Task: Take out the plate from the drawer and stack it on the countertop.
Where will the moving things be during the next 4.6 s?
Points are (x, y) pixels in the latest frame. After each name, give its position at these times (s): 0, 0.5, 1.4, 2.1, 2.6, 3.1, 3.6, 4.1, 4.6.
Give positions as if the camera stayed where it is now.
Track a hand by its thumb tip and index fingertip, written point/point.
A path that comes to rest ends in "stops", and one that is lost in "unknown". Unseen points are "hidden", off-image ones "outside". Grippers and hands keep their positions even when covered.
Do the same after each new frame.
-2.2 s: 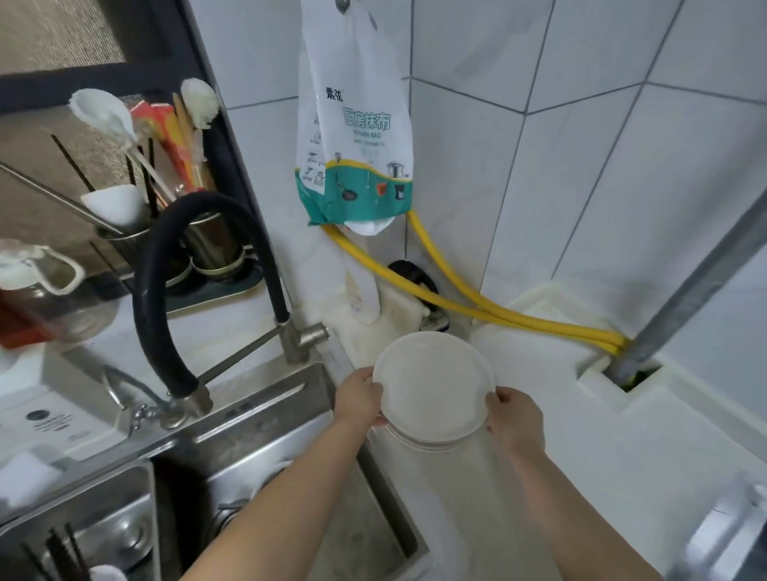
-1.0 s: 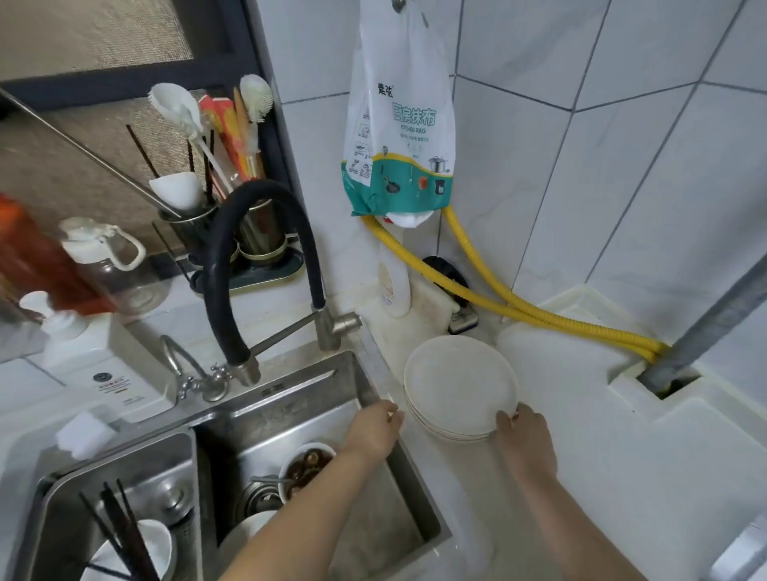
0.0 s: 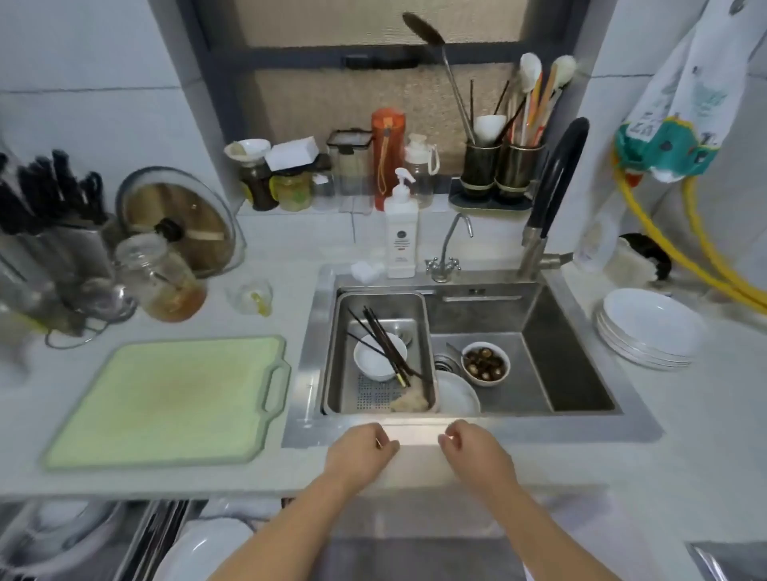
round white plate: (204, 555) (204, 555) (204, 555) (206, 580) outside outside (330, 576) (530, 491) (629, 403)
left hand: (397, 440)/(385, 449) outside outside outside outside outside (254, 579)/(263, 576) (451, 470)/(460, 477) (561, 365)/(566, 375)
right hand: (442, 429)/(445, 428) (354, 556)/(366, 571) outside outside/(262, 568) outside/(256, 572) outside/(242, 571) outside/(387, 569) (611, 531)/(597, 504) (700, 452)/(695, 436)

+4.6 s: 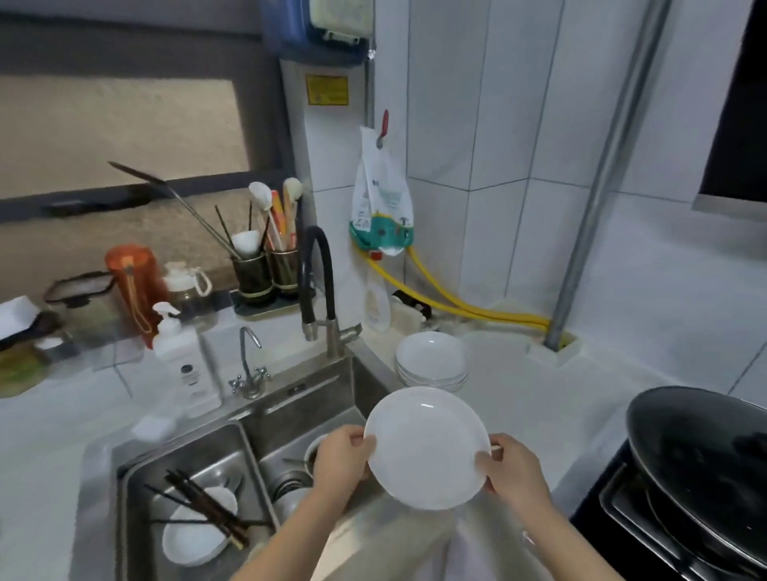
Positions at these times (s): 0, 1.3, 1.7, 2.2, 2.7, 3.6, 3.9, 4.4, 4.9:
round white plate: (427, 447) (431, 344) (433, 347) (433, 349) stops
left hand: (368, 443)/(375, 450) (395, 347)/(395, 341) (396, 352)/(401, 344) (396, 348)/(390, 350) (377, 407)/(370, 409) outside outside outside outside
right hand: (480, 460)/(473, 449) (464, 341)/(461, 340) (467, 346)/(465, 346) (464, 349)/(468, 349) (440, 395)/(443, 386) (390, 568)/(395, 559) outside outside outside

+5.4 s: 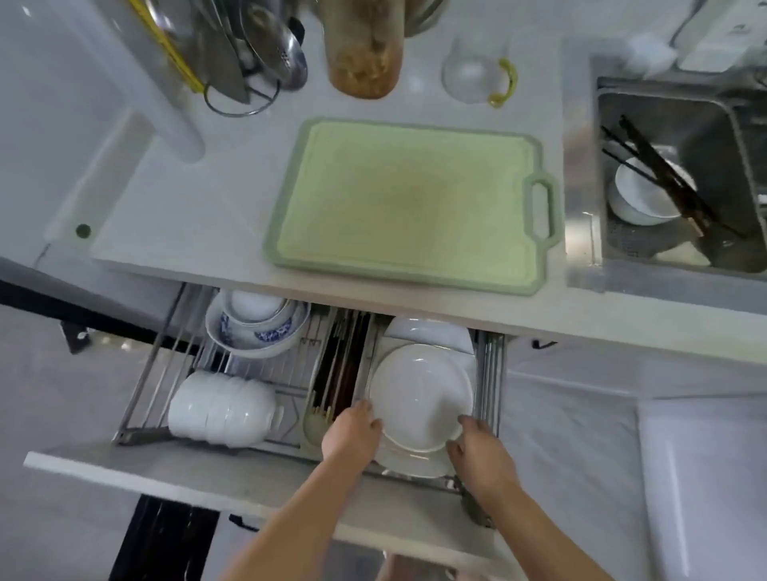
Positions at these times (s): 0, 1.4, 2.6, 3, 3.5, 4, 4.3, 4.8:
round white plate: (421, 397) (413, 393) outside outside outside outside outside outside
left hand: (376, 416)/(374, 408) (361, 409)/(360, 393) outside outside outside outside outside outside
right hand: (450, 438)/(458, 416) (470, 423)/(471, 398) outside outside outside outside outside outside

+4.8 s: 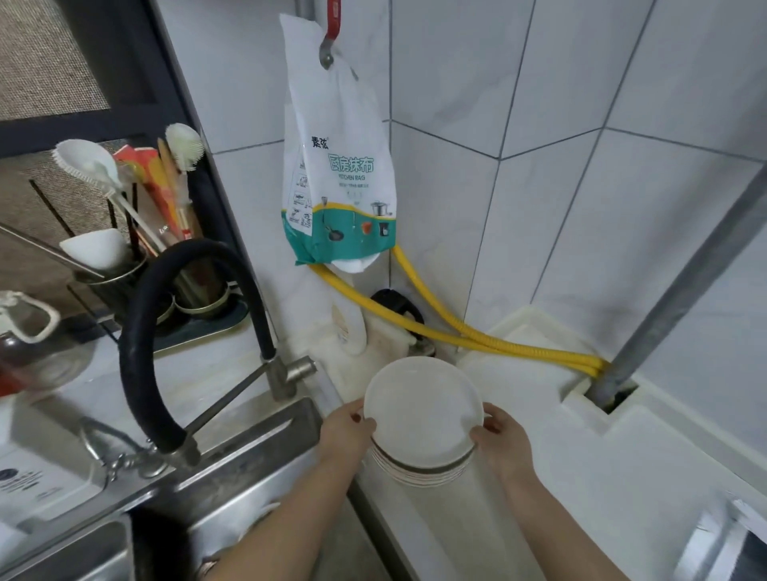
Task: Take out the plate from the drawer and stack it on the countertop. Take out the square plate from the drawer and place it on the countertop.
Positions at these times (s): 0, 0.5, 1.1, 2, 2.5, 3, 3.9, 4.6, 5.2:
left hand: (369, 422)/(371, 398) (370, 422)/(370, 400) (350, 519)/(346, 514) outside outside unknown
right hand: (472, 432)/(466, 410) (472, 441)/(467, 421) (433, 519)/(435, 498) outside outside unknown

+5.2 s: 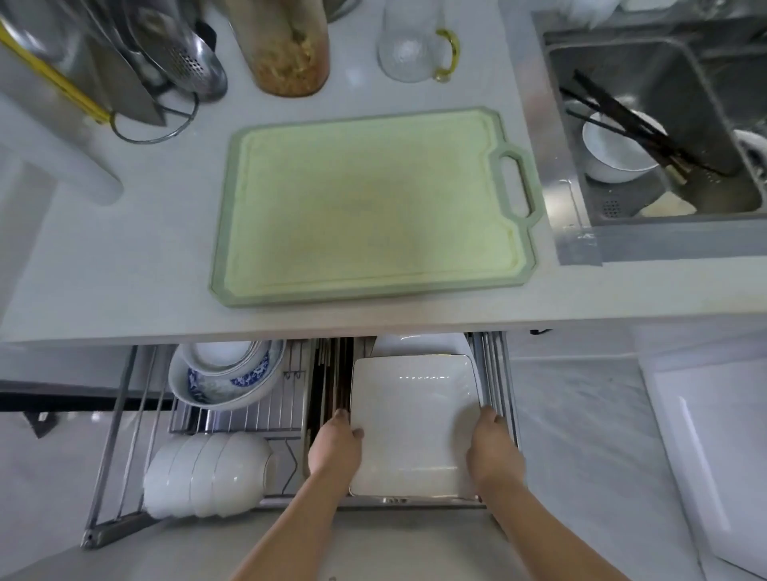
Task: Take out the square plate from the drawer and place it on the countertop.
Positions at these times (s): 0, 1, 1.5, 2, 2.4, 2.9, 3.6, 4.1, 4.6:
square white plate: (415, 425) (632, 490) outside outside outside outside outside outside outside
left hand: (356, 426)/(345, 415) (510, 482)/(506, 489) outside outside outside outside outside outside outside
right hand: (493, 444)/(488, 412) outside/(737, 488) outside outside outside outside outside outside outside

